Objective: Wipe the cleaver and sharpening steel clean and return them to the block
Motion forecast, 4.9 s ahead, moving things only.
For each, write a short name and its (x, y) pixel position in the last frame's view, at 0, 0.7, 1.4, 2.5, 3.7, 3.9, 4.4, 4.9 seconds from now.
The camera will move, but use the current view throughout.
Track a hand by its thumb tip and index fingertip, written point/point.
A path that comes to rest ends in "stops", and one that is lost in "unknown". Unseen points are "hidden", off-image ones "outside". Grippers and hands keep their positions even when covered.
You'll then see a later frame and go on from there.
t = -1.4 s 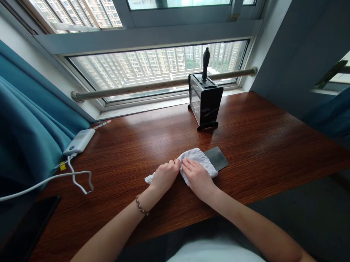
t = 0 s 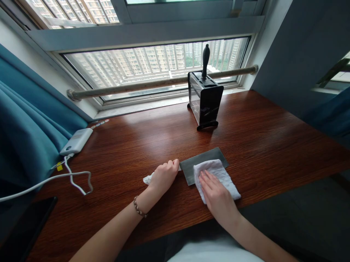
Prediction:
cleaver with white-wrapped handle: (190, 169) (191, 169) (191, 169) (191, 169) (189, 162) (203, 148) (204, 151) (190, 164)
white and black cleaning cloth: (217, 179) (235, 168) (244, 167) (238, 166) (218, 157) (197, 166) (200, 169) (234, 158)
left hand: (171, 167)/(173, 168) (171, 168)/(173, 168) (171, 167)/(173, 168) (171, 167)/(174, 169) (185, 183)/(180, 183) (185, 183)/(178, 183) (184, 187)/(180, 185) (185, 187)/(178, 185)
right hand: (207, 187)/(198, 177) (224, 176)/(217, 167) (232, 172)/(226, 163) (227, 172)/(220, 164) (223, 161)/(219, 155) (194, 178)/(183, 173) (199, 181)/(188, 178) (229, 163)/(223, 155)

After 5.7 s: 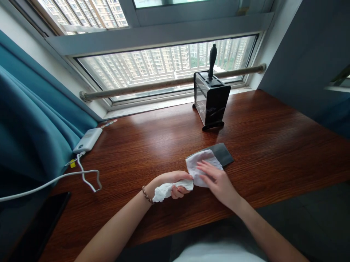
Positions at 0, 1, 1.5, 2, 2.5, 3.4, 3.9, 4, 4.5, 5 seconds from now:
cleaver with white-wrapped handle: (220, 154) (198, 167) (219, 153) (193, 160) (197, 167) (202, 171) (195, 172) (199, 172) (201, 172) (226, 161)
white and black cleaning cloth: (203, 166) (239, 161) (209, 168) (212, 167) (238, 160) (242, 159) (225, 166) (235, 162) (270, 160) (211, 167)
left hand: (193, 177)/(185, 186) (193, 178)/(181, 186) (193, 175)/(182, 187) (193, 177)/(183, 185) (191, 179)/(182, 185) (192, 186)/(187, 191) (192, 184)/(185, 190) (192, 184)/(185, 190) (193, 184)/(186, 191) (191, 187)/(187, 190)
right hand: (205, 174)/(199, 166) (228, 164)/(225, 153) (200, 183)/(192, 172) (206, 177)/(197, 171) (231, 166)/(224, 156) (241, 152)/(239, 146) (219, 178)/(205, 175) (229, 169)/(215, 164) (279, 157)/(282, 147) (203, 183)/(190, 182)

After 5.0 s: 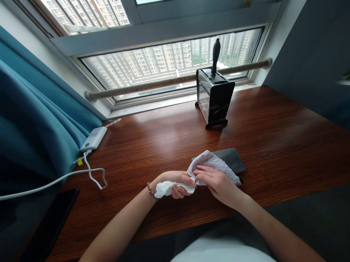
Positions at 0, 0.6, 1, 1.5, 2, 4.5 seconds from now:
cleaver with white-wrapped handle: (230, 159) (203, 172) (209, 176) (210, 149) (141, 62) (211, 56)
white and black cleaning cloth: (214, 165) (233, 157) (240, 162) (231, 152) (210, 160) (216, 150)
left hand: (194, 185)/(190, 188) (195, 185)/(189, 188) (199, 191)/(196, 195) (135, 184)/(159, 145) unknown
right hand: (206, 181)/(193, 180) (222, 161)/(214, 154) (235, 152)/(232, 151) (221, 132)/(218, 135) (206, 144)/(202, 148) (211, 131)/(206, 134)

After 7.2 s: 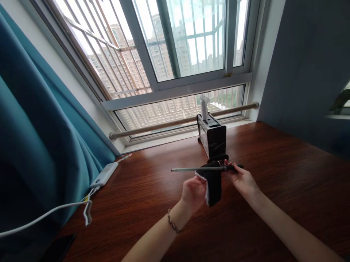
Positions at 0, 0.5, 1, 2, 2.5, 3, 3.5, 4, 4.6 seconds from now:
white and black cleaning cloth: (211, 183) (202, 175) (205, 183) (191, 173) (183, 168) (200, 179) (205, 187) (203, 186) (202, 182)
black-handled sharpening steel: (208, 168) (191, 180) (191, 176) (190, 189) (202, 181) (187, 171) (192, 181) (193, 178) (203, 168)
left hand: (202, 179)/(206, 175) (204, 177)/(204, 177) (207, 181)/(203, 184) unknown
right hand: (232, 165)/(234, 163) (220, 174)/(217, 174) (212, 200)/(210, 199) (210, 219)/(217, 220) (221, 204)/(226, 211) (209, 190)/(208, 199) (212, 195)/(211, 208) (211, 190)/(210, 203) (217, 183)/(215, 195)

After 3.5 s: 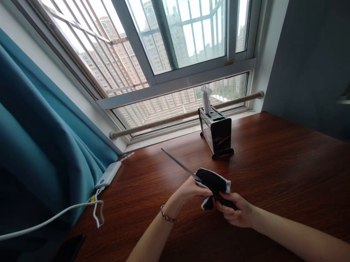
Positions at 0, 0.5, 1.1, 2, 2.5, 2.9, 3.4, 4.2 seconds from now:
white and black cleaning cloth: (212, 184) (210, 183) (208, 180) (207, 179) (207, 176) (176, 160) (168, 157) hidden
black-handled sharpening steel: (198, 178) (198, 175) (209, 165) (211, 162) (199, 172) (202, 179) stops
left hand: (213, 194)/(212, 186) (215, 181)/(214, 181) (208, 174)/(209, 174) (207, 174)/(205, 176) (210, 179)/(207, 177) (173, 156)/(169, 161) (163, 152)/(160, 158) unknown
right hand: (220, 191)/(219, 205) (219, 187)/(219, 200) (225, 180)/(223, 192) (226, 176)/(224, 187) (220, 184)/(221, 197) (219, 188)/(221, 200) (219, 194)/(215, 193) (218, 191)/(220, 204)

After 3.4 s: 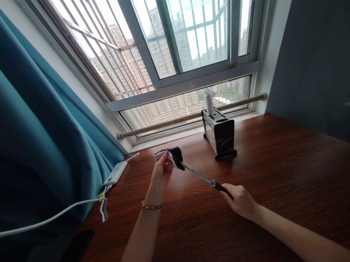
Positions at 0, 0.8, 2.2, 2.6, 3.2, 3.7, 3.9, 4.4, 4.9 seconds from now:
white and black cleaning cloth: (173, 156) hidden (169, 158) (185, 167) (208, 180) (205, 176) (205, 176) (206, 179) (203, 178)
black-handled sharpening steel: (203, 178) (203, 178) (202, 179) (204, 180) (201, 172) (207, 170) (207, 171) (204, 170) (217, 145)
right hand: (222, 193)/(218, 192) (222, 189)/(223, 203) (223, 195)/(222, 197) (223, 189)/(224, 203) (222, 191)/(222, 193) (226, 184)/(226, 197) (225, 184)/(225, 197) (227, 183)/(229, 194) unknown

